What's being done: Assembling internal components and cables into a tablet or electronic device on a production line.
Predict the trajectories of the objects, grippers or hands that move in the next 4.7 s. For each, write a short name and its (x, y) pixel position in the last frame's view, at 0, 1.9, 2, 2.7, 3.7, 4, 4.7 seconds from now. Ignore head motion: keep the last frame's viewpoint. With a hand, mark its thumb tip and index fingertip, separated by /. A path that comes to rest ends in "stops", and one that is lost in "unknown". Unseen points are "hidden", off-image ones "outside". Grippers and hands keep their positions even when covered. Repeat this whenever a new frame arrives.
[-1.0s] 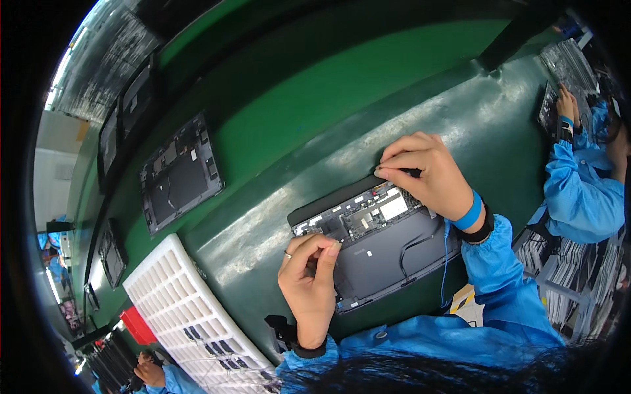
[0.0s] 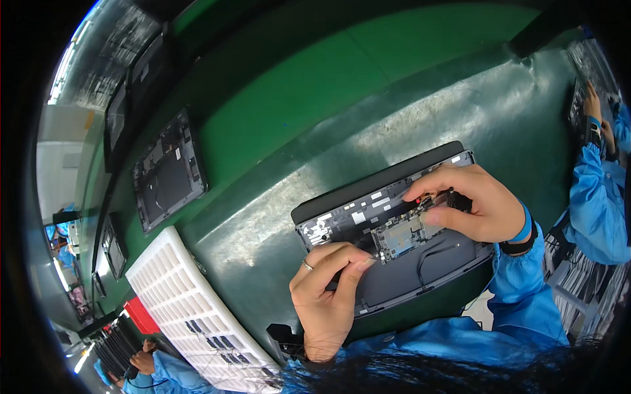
blue circuit board with metal shields: (409, 230) (412, 223) (412, 223) (413, 228) (415, 226) (416, 225) (411, 215)
left hand: (363, 258)/(359, 254) (369, 251)/(368, 245) (368, 251)/(367, 244) (367, 259)/(373, 248) (366, 254)/(373, 251) (372, 257)/(377, 244) (370, 244)/(370, 231)
right hand: (427, 220)/(410, 196) (429, 213)/(410, 178) (429, 213)/(410, 178) (433, 216)/(407, 166) (432, 213)/(408, 160) stops

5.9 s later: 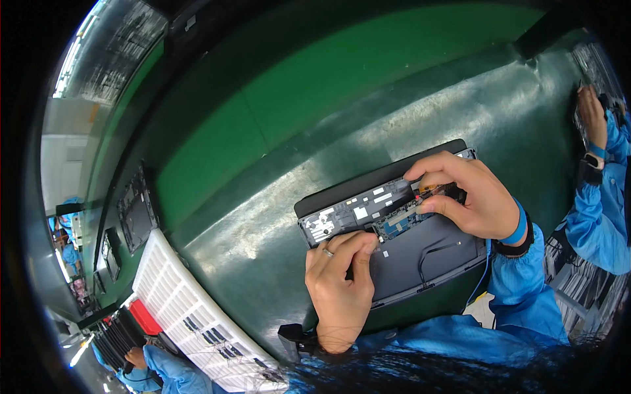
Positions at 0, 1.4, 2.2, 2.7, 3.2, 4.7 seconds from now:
dark gray tablet housing: (396, 236) (396, 236) (396, 236) (396, 236) (408, 221) (419, 222)
blue circuit board with metal shields: (408, 217) (430, 215) (419, 189) (415, 191) (412, 193) (418, 160)
left hand: (369, 241)/(365, 236) (388, 240)/(386, 225) (387, 221)/(377, 190) (385, 217)/(379, 192) (382, 227)/(383, 200) (449, 267)/(433, 227)
right hand: (426, 207)/(410, 171) (444, 205)/(447, 149) (454, 192)/(439, 156) (455, 193)/(442, 166) (457, 197)/(442, 170) (446, 193)/(436, 159)

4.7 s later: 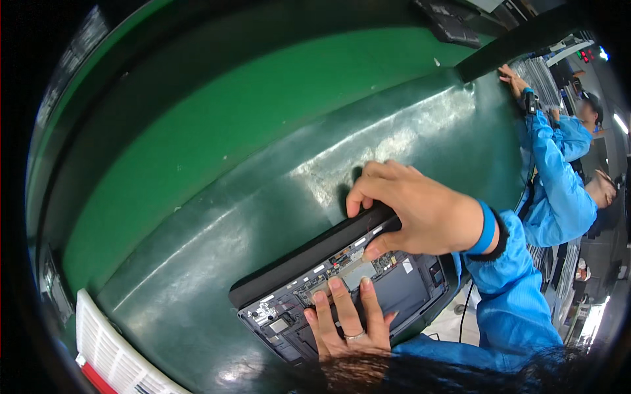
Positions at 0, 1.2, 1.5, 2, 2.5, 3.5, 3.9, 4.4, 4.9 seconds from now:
dark gray tablet housing: (350, 295) (348, 306) (326, 296) (358, 290) (171, 105) (99, 122) stops
blue circuit board with metal shields: (353, 274) (356, 257) (326, 270) (87, 92) stops
dark gray tablet housing: (449, 25) (449, 25) (449, 25) (449, 25) (449, 25) (449, 25) (449, 25) (449, 25) (425, 3)
small black wired speaker: hidden hidden hidden outside outside (141, 378) (134, 378) hidden hidden
left hand: (388, 316)/(365, 286) (401, 326)/(363, 303) (394, 307)/(360, 289) outside outside (145, 364)/(142, 366) (108, 368)/(112, 362) (192, 274)/(190, 272) (203, 270)/(156, 259)
right hand: (378, 252)/(364, 216) (398, 269)/(376, 210) (373, 257)/(361, 199) (416, 276)/(411, 251) (258, 92)/(245, 58) (297, 163)/(286, 116) (293, 165)/(284, 116) (277, 190)/(273, 132) (396, 17)/(416, 9)

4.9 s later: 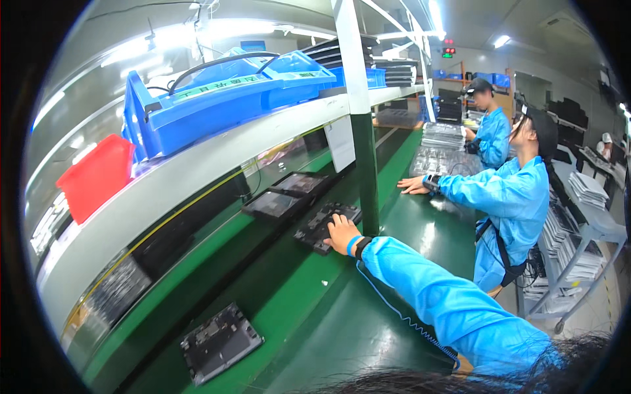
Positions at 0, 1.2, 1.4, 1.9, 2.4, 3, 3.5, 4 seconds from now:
dark gray tablet housing: (326, 227) (319, 256) (340, 325) (354, 365) stops
blue circuit board with metal shields: (318, 218) (318, 218) (318, 218) (318, 218) (318, 218) (318, 218) (318, 218) (345, 353)
left hand: outside outside outside outside outside (355, 392)/(347, 392) (366, 387)/(358, 384) (337, 388)/(334, 388)
right hand: (326, 241)/(331, 225) (338, 234)/(339, 239) (362, 288)/(359, 289) (380, 319)/(372, 297) (365, 374)/(351, 373) (369, 375)/(358, 374) (372, 378)/(365, 377) (342, 345)/(328, 341)

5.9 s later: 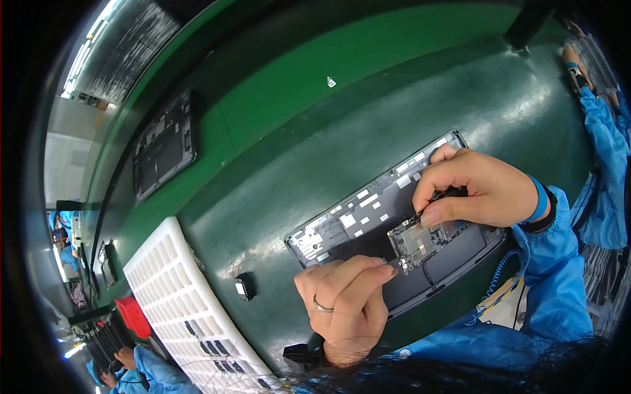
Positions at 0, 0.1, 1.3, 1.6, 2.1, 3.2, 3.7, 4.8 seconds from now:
blue circuit board with metal shields: (424, 239) (426, 239) (435, 220) (437, 216) (435, 211) (439, 198) stops
left hand: (376, 266)/(384, 268) (379, 267)/(388, 268) (383, 251)/(398, 245) (385, 251)/(400, 241) (385, 249)/(403, 234) (384, 237)/(397, 226) (401, 244)/(405, 217) (394, 246)/(406, 228)
right hand: (423, 221)/(424, 215) (424, 220)/(425, 214) (433, 200)/(432, 197) (434, 197)/(433, 196) (432, 190)/(432, 191) (439, 181)/(438, 179) stops

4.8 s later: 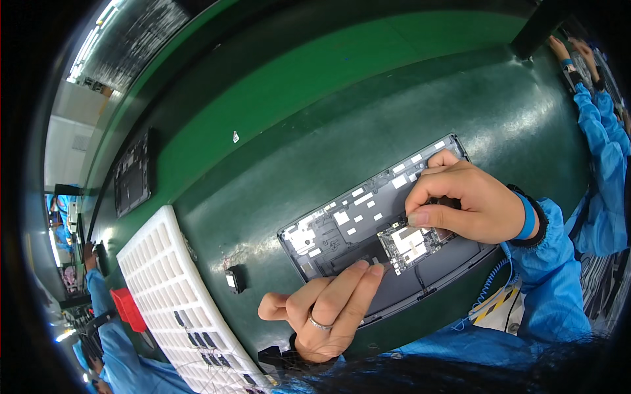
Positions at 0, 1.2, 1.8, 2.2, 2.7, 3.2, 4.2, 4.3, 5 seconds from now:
blue circuit board with metal shields: (414, 241) (402, 242) (401, 235) (391, 246) (396, 236) (412, 220) (367, 218) (368, 220) (379, 210)
left hand: (357, 286)/(369, 273) (365, 270)/(366, 259) (367, 257)/(372, 253) (359, 262)/(363, 263) (367, 260)/(366, 250) (372, 261)/(375, 237) (332, 248)/(319, 225) (334, 249)/(320, 227) (385, 261)/(378, 230)
right hand: (415, 224)/(415, 221) (410, 238)/(412, 221) (410, 233)/(416, 214) (400, 247)/(403, 225) (407, 234)/(414, 216) (427, 214)/(415, 134) (410, 204)/(393, 178) (411, 207)/(395, 183) (410, 200)/(398, 172)

